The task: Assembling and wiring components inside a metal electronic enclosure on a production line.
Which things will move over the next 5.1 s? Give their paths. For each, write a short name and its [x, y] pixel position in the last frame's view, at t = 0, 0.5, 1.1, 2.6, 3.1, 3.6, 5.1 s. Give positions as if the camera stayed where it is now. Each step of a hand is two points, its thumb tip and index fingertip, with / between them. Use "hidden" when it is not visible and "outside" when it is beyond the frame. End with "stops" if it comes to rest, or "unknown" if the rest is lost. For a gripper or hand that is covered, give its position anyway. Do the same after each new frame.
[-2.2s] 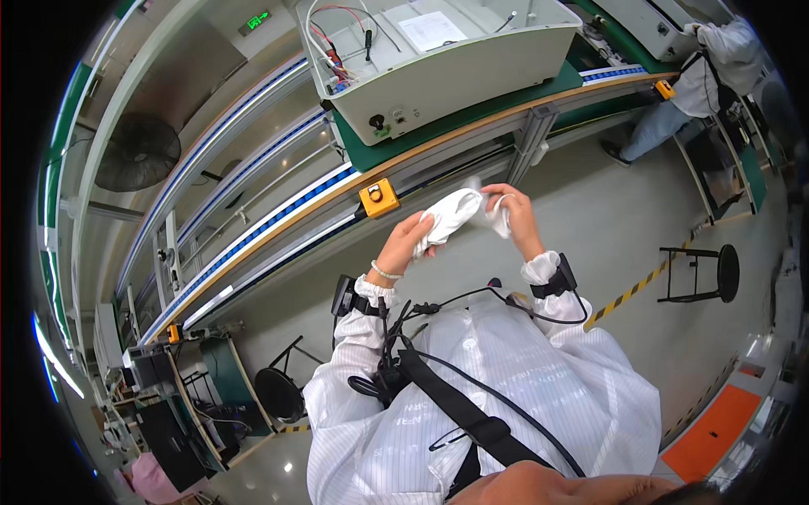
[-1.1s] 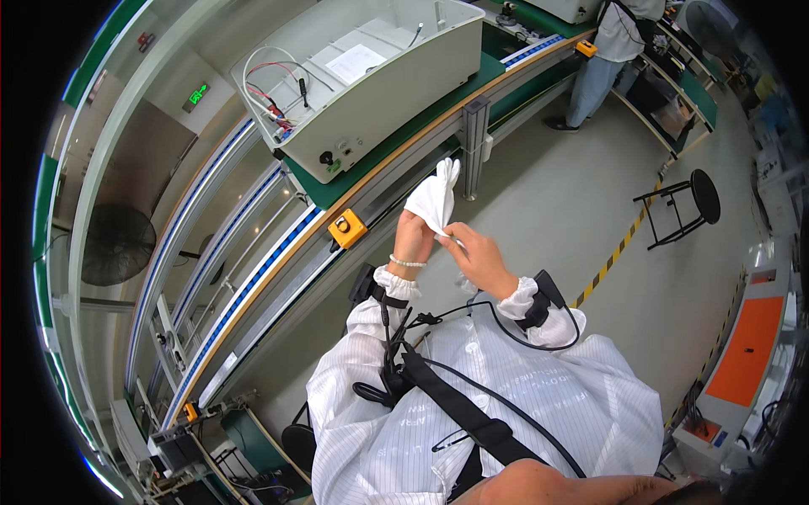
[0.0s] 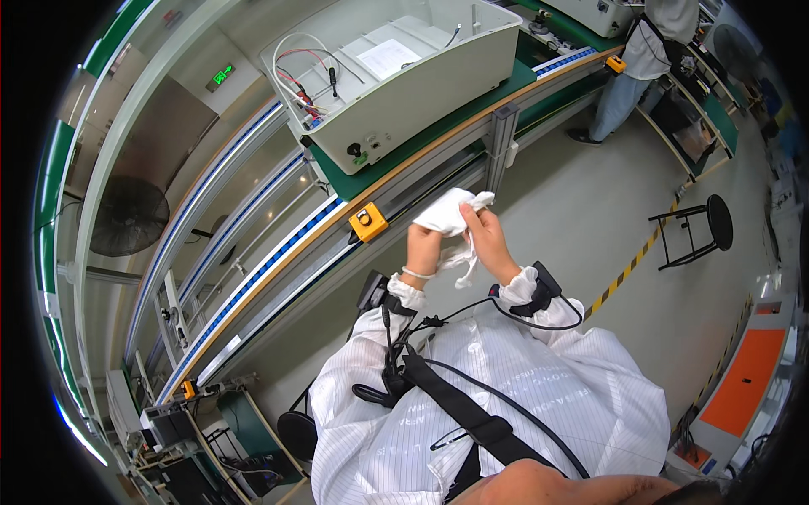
left hand: [444, 215]/[449, 203] [435, 213]/[452, 200] [424, 189]/[437, 176] [408, 189]/[446, 186] [405, 191]/[413, 166] [380, 202]/[399, 181] [432, 221]/[433, 226]
right hand: [466, 203]/[459, 222] [447, 233]/[450, 225] [435, 248]/[435, 250] [472, 198]/[471, 208] [453, 217]/[464, 208] [405, 311]/[408, 310] [463, 210]/[468, 216]

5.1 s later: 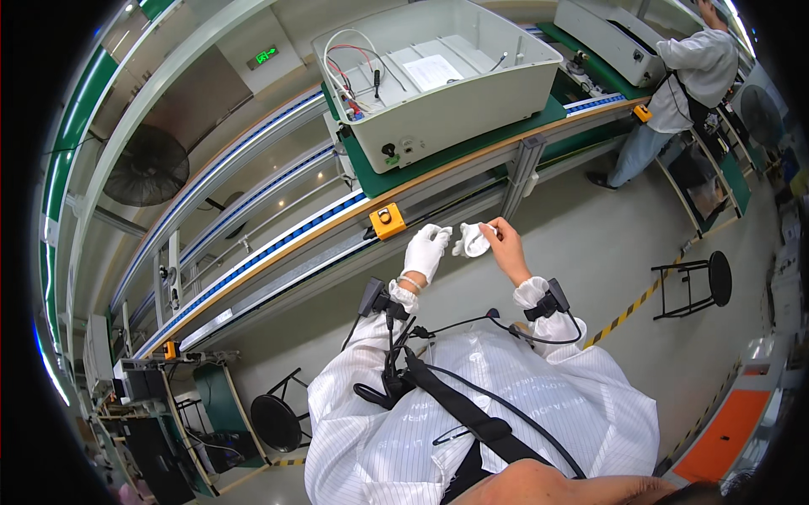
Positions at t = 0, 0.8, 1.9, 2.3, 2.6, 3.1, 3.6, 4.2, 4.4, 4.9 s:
left hand: [448, 231]/[448, 237] [453, 243]/[450, 242] [505, 246]/[504, 253] [549, 268]/[546, 271] [518, 236]/[511, 244] [351, 166]/[351, 163] [381, 137]/[380, 136] [383, 138]/[376, 137] [382, 137]/[374, 137] [393, 159]/[389, 134]
right hand: [480, 226]/[483, 232] [451, 255]/[449, 247] [496, 210]/[484, 201] [561, 211]/[548, 205] [544, 164]/[538, 154] [391, 94]/[391, 87] [381, 105]/[403, 105] [407, 141]/[400, 119] [410, 141]/[403, 119] [403, 125]/[400, 119]

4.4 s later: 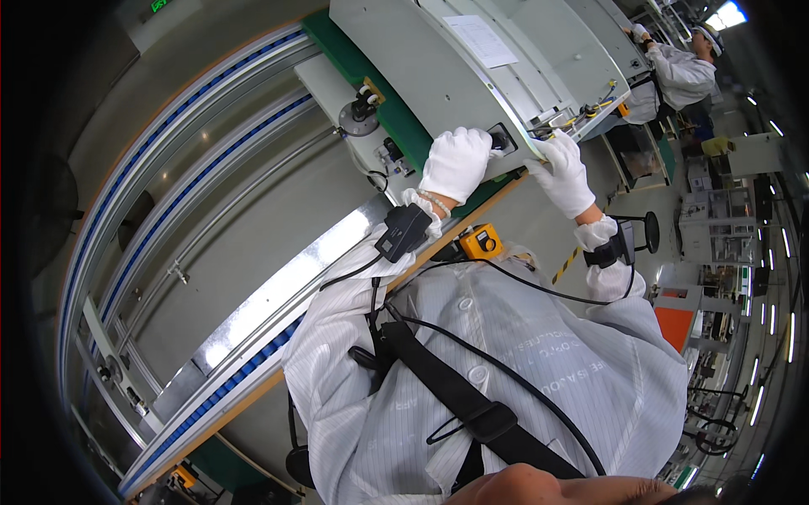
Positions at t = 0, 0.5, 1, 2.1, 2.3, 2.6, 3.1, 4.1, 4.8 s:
left hand: [489, 151]/[474, 146] [509, 184]/[516, 158] [499, 180]/[515, 153] [496, 184]/[515, 153] [497, 184]/[514, 155] [497, 185]/[516, 152] [498, 183]/[516, 150] [498, 183]/[519, 154] [491, 172]/[490, 146]
right hand: [529, 166]/[531, 141] [546, 157]/[532, 142] stops

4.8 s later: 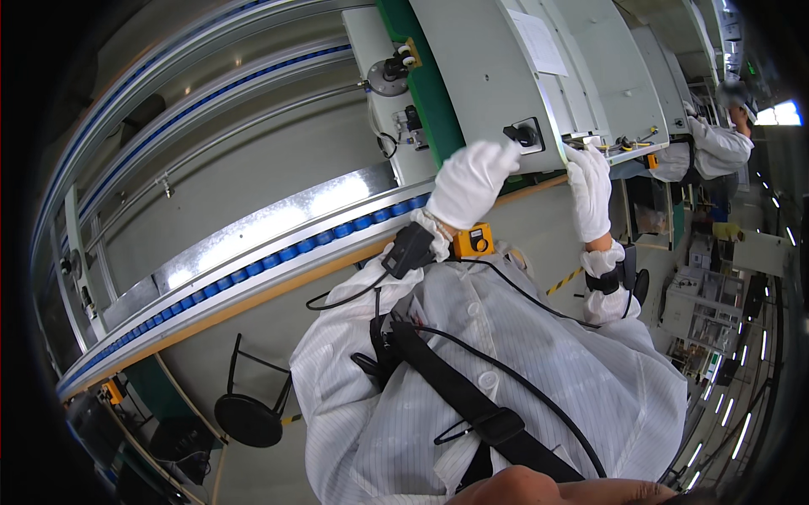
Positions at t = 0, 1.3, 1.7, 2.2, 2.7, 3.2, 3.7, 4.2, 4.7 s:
left hand: [508, 169]/[516, 142] [520, 150]/[503, 142] [504, 144]/[505, 136] [489, 199]/[490, 193] [446, 214]/[446, 216] [430, 198]/[437, 203] [419, 195]/[428, 199] [466, 188]/[473, 197] [541, 178]/[521, 152]
right hand: [567, 169]/[565, 148] [546, 174]/[556, 125] [544, 175]/[555, 126] [521, 151]/[556, 109] [539, 165]/[568, 131] [551, 176]/[570, 144] [536, 172]/[567, 133] [534, 176]/[553, 160] [571, 162]/[567, 145]

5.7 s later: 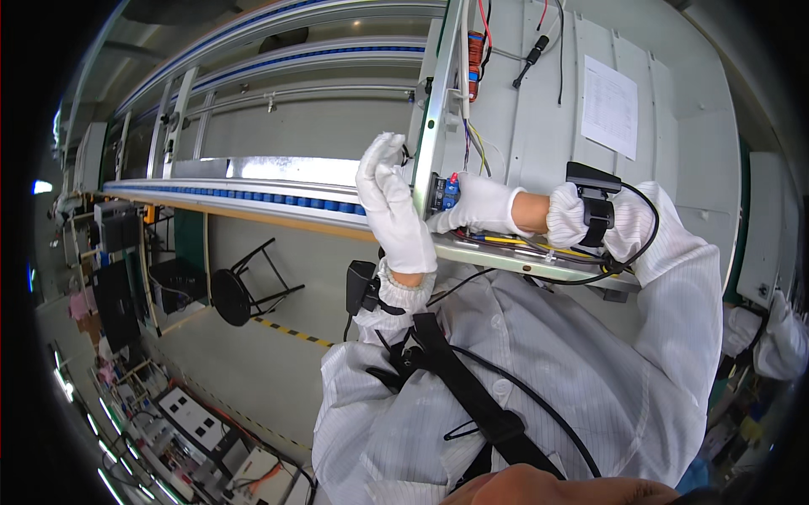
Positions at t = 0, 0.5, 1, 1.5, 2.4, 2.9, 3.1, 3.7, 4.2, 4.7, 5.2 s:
white wires with red terminals: [465, 154] [465, 154] [459, 177] [445, 149] [463, 150] [472, 167] [487, 169] [492, 161] stops
left hand: [380, 169]/[381, 136] [387, 189]/[378, 165] [410, 176]/[404, 152] [441, 175]/[433, 162] [358, 219]/[359, 199] [357, 323]/[365, 314] [334, 291]/[347, 283] [368, 223]/[379, 227] [403, 216]/[411, 215] [405, 204]/[412, 201] [424, 237]/[425, 224]
right hand: [429, 230]/[446, 204] [498, 174]/[489, 159] [488, 185]/[477, 173] [457, 135]/[446, 130] [474, 213]/[461, 195] [458, 184]/[444, 195] [465, 194]/[450, 197] [452, 209]/[450, 203] [460, 234]/[444, 201] [450, 204]/[443, 197] [502, 208]/[493, 196]

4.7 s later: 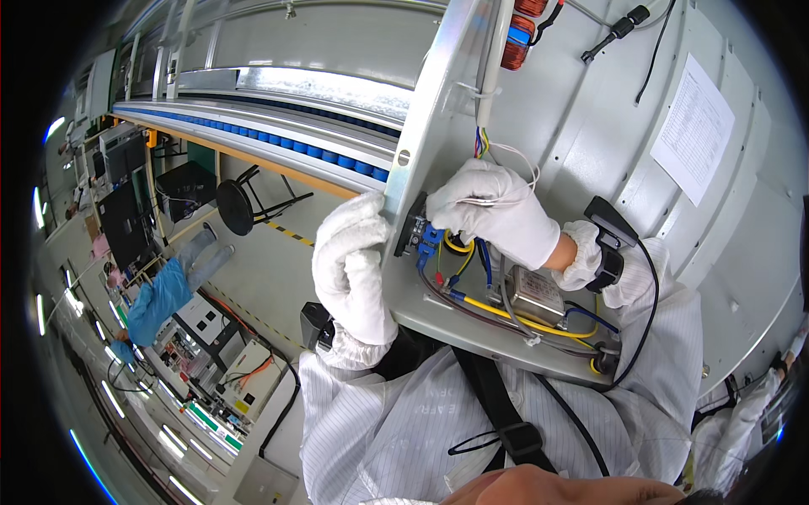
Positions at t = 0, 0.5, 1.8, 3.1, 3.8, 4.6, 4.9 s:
left hand: [364, 254]/[380, 236] [381, 298]/[384, 284] [371, 306]/[361, 274] [348, 261]/[338, 240] [383, 251]/[398, 234] [390, 255]/[409, 248] [416, 275]/[418, 270]
right hand: [440, 226]/[434, 212] [519, 206]/[513, 188] [504, 221]/[504, 214] [488, 211]/[492, 220] [458, 232]/[477, 201] [498, 212]/[478, 209] [498, 216]/[484, 212]

